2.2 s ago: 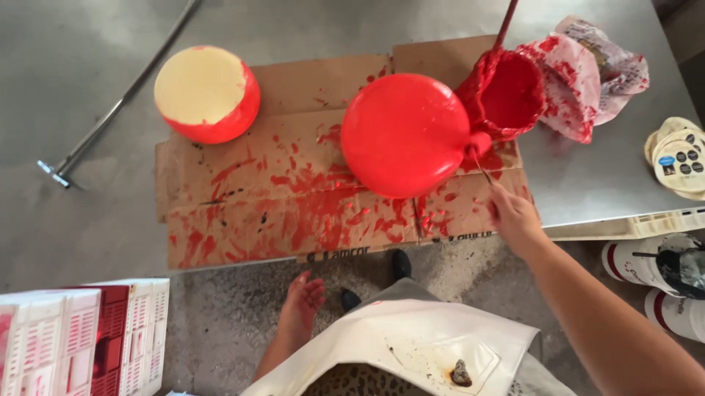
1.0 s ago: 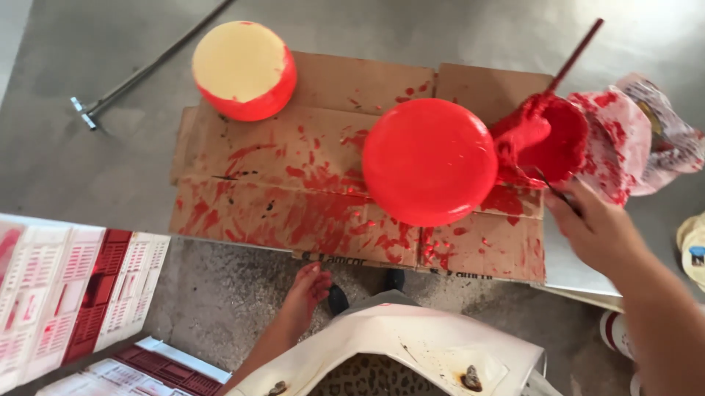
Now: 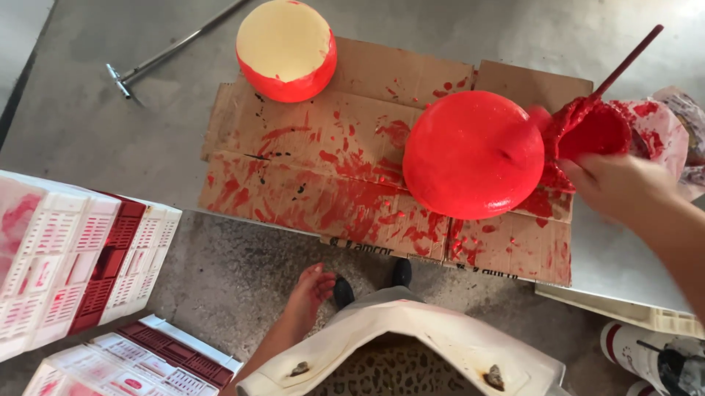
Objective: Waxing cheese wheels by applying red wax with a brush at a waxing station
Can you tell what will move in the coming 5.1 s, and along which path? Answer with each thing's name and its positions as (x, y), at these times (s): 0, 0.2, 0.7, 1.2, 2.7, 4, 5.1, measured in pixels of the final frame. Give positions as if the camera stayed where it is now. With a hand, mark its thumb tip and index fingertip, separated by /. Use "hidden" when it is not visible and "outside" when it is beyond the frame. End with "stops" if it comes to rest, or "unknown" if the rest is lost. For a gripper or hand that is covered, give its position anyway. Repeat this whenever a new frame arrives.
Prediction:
small paint roller with black handle: (529, 148) (450, 115) (442, 180) (504, 230) (638, 185) (559, 194) (559, 194)
round cheese label: hidden hidden hidden hidden hidden outside (499, 147)
left hand: (319, 268)/(321, 266) (320, 272)/(324, 267) (309, 276)/(315, 271) (305, 274)/(312, 271) (335, 263)/(339, 260) (365, 267)/(364, 266) (391, 281)/(388, 273)
right hand: (566, 164)/(589, 184) (491, 127)/(518, 162) (552, 227)/(502, 211) (554, 242)/(596, 260) (625, 227)/(607, 234) outside (491, 185)/(500, 176)

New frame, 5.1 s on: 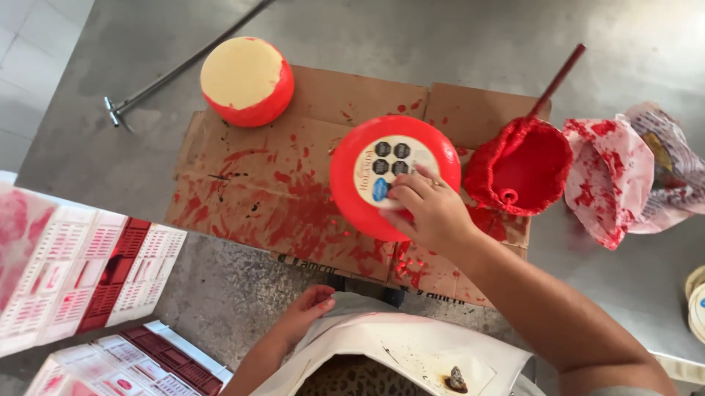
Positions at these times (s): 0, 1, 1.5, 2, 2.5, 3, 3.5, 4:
left hand: (331, 300)/(333, 292) (379, 194)/(384, 139) (367, 182)/(375, 137) (369, 184)/(387, 135) (335, 134)/(347, 105) (277, 176)/(271, 147) (282, 183)/(280, 155) (312, 144)/(350, 165)
right hand: (384, 208)/(394, 198) (411, 183)/(418, 137) (401, 152)/(393, 123) (411, 191)/(397, 174) (381, 166)/(366, 155) (383, 158)/(369, 147) (439, 189)/(445, 165) (487, 173)/(452, 186)

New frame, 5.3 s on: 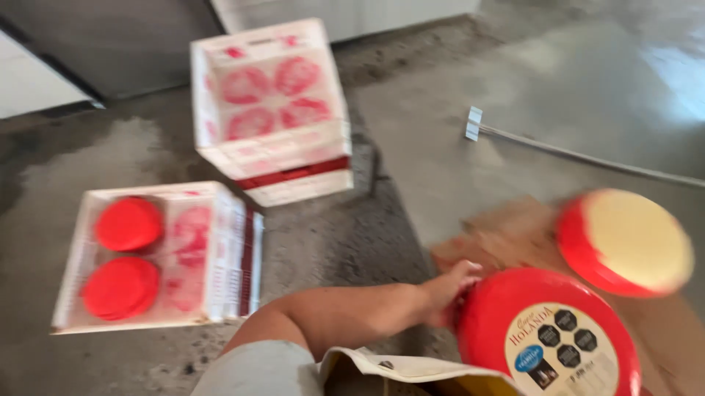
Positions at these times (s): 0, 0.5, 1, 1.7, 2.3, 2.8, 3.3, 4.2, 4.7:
fully red waxed cheese wheel: (548, 343) (301, 161) (255, 115) (250, 120) stops
yellow-topped cheese wheel with red sides: (626, 242) (626, 242) (626, 242) (626, 242) (626, 242) (626, 242) (616, 241) outside outside
round cheese label: (561, 352) (307, 155) (261, 114) (241, 117) stops
left hand: (479, 268)/(491, 286) (245, 134)/(274, 157) (213, 121)/(225, 125) (206, 115)/(216, 128) (251, 146)/(250, 150) (392, 169)/(396, 176) (607, 205)/(576, 198) outside outside
right hand: (506, 268)/(491, 246) (352, 126)/(339, 148) (281, 83)/(277, 98) (299, 96)/(297, 102) (332, 202)/(336, 201) (539, 298)/(535, 298) (700, 269)/(655, 272) outside outside

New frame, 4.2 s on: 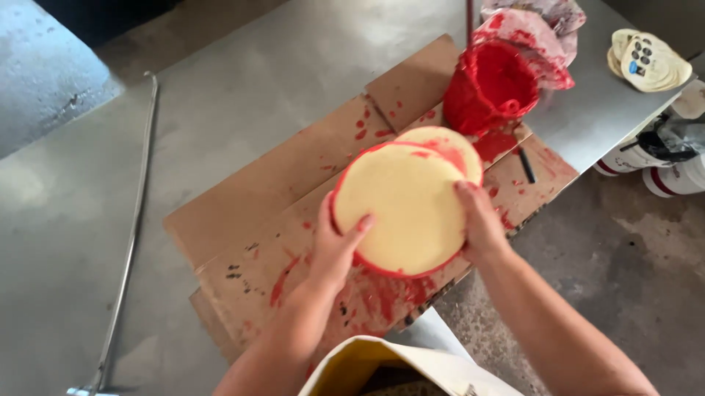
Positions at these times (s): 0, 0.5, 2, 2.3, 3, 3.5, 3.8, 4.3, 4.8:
yellow-topped cheese wheel with red sides: (401, 209) (442, 159) (452, 154) stops
left hand: (373, 216)/(330, 191) (431, 161)/(387, 156) (404, 329)/(372, 325) (425, 321)/(393, 320) (444, 332)/(410, 332) (419, 347)/(387, 348) (415, 347)/(383, 344) (398, 344)/(371, 337) (371, 365)/(341, 346)
right hand: (451, 177)/(450, 178) (515, 141)/(499, 145) (531, 222)/(512, 223) (529, 176)/(509, 161) (482, 290)/(460, 260) (450, 291)/(427, 247) (449, 291)/(425, 250) (494, 193)/(471, 172) (438, 278)/(422, 254)

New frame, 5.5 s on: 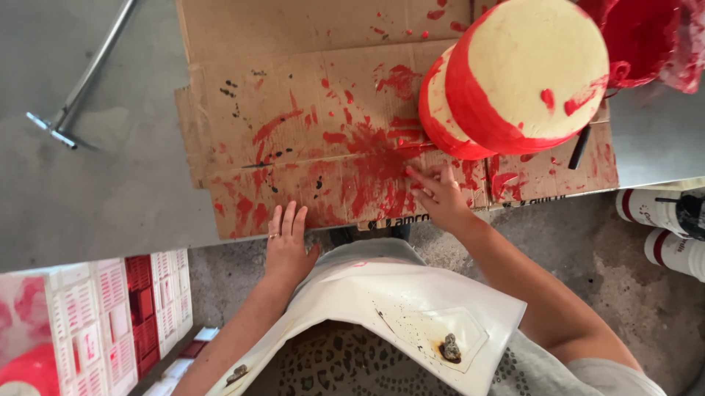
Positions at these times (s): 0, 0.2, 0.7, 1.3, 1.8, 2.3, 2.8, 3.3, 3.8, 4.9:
small paint roller with black handle: (606, 99) (606, 99) (606, 99) (606, 99) (606, 99) (606, 99) (606, 99) (606, 99) (606, 99) (642, 53)
yellow-topped cheese wheel with red sides: (528, 75) (528, 75) (528, 75) (528, 75) (528, 75) (528, 75) (515, 81) (518, 82) (522, 81) (513, 84)
left hand: (316, 249)/(305, 208) (315, 248)/(304, 207) (314, 247)/(304, 205) (315, 248)/(306, 206) (319, 242)/(310, 200) (327, 233)/(306, 197) (478, 159)/(444, 129) (496, 102)/(451, 87) (460, 111)/(442, 104) (378, 227)/(346, 198)
right hand: (411, 194)/(410, 171) (478, 157)/(483, 140) (420, 191)/(429, 162) (384, 170)/(402, 138) (520, 133)/(523, 110) (626, 124)/(613, 98) (580, 120)/(578, 83) (571, 152)/(568, 113) (601, 116)/(611, 76) (677, 94)/(666, 102)

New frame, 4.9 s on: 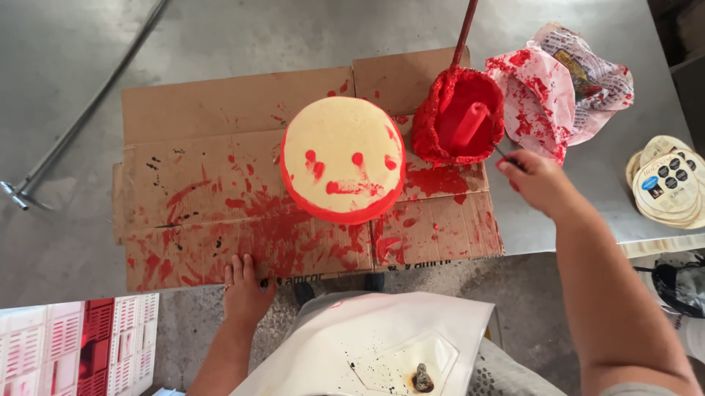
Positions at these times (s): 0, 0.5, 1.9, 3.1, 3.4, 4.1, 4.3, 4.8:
small paint roller with black handle: (480, 132) (487, 111) (404, 123) (414, 138) (418, 173) (410, 148) (415, 187) (407, 154)
left hand: (274, 285)/(245, 256) (278, 287)/(250, 255) (278, 287)/(249, 258) (268, 284)/(241, 253) (262, 192)/(258, 197) (272, 116)/(307, 137) (264, 117)/(307, 137) (254, 153)/(295, 158)
right hand: (500, 167)/(497, 173) (510, 137)/(510, 133) (435, 156)/(433, 145) (442, 168)/(433, 171) (438, 204)/(426, 196) (426, 187)/(425, 183) (434, 227)/(430, 217) (432, 195)/(433, 189)

